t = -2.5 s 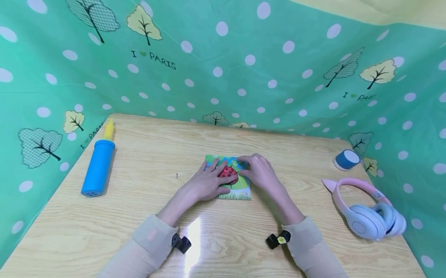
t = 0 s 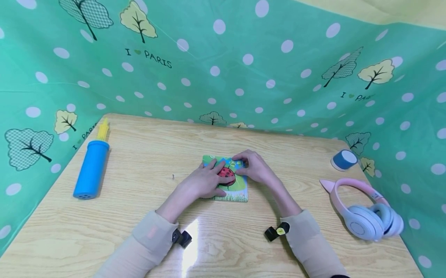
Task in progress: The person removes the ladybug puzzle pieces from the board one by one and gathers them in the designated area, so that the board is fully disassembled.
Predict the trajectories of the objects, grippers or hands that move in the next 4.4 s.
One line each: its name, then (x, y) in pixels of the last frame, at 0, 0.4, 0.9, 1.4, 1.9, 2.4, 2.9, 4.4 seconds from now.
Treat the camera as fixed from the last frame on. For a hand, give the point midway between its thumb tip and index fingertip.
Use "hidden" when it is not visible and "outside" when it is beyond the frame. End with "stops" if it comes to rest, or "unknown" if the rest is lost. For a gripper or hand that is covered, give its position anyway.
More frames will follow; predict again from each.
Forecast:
blue corner jigsaw piece: (238, 164) (238, 164) (240, 161) (266, 156) (286, 153) (296, 155) (302, 158) (302, 163)
right hand: (231, 166) (231, 165) (237, 157) (263, 153) (284, 149) (295, 150) (301, 155) (302, 158)

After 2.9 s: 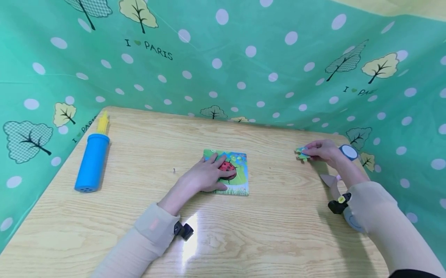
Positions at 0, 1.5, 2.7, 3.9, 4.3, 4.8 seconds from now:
right hand: (302, 151) (303, 153) (248, 144) (231, 161) stops

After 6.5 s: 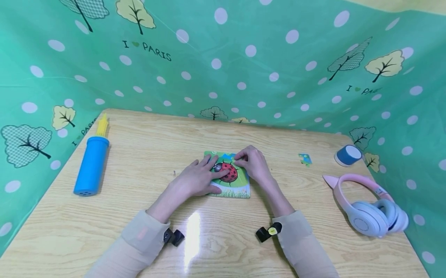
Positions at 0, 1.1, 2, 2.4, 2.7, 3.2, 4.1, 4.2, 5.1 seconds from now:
blue, green and red jigsaw piece: (227, 158) (227, 158) (230, 158) (240, 157) (251, 155) (275, 151) (284, 154) stops
right hand: (233, 163) (232, 161) (235, 159) (247, 157) (258, 155) (283, 151) (291, 156) (291, 156) (293, 147)

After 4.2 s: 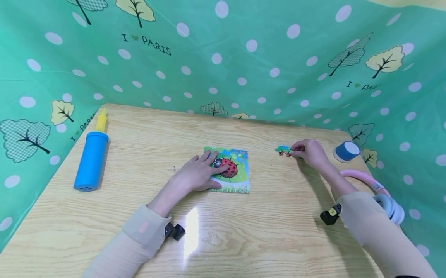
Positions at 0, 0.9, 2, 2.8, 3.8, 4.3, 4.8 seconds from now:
right hand: (290, 152) (293, 143) (229, 141) (216, 155) stops

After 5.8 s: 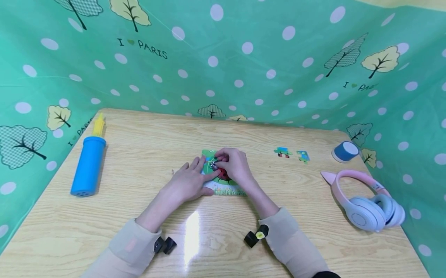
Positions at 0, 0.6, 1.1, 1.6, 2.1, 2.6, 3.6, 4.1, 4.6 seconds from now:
green corner jigsaw piece: (209, 156) (210, 156) (223, 153) (255, 146) (261, 147) stops
right hand: (212, 161) (213, 162) (226, 156) (258, 149) (264, 150) (265, 151) (244, 150) (233, 163) (231, 169)

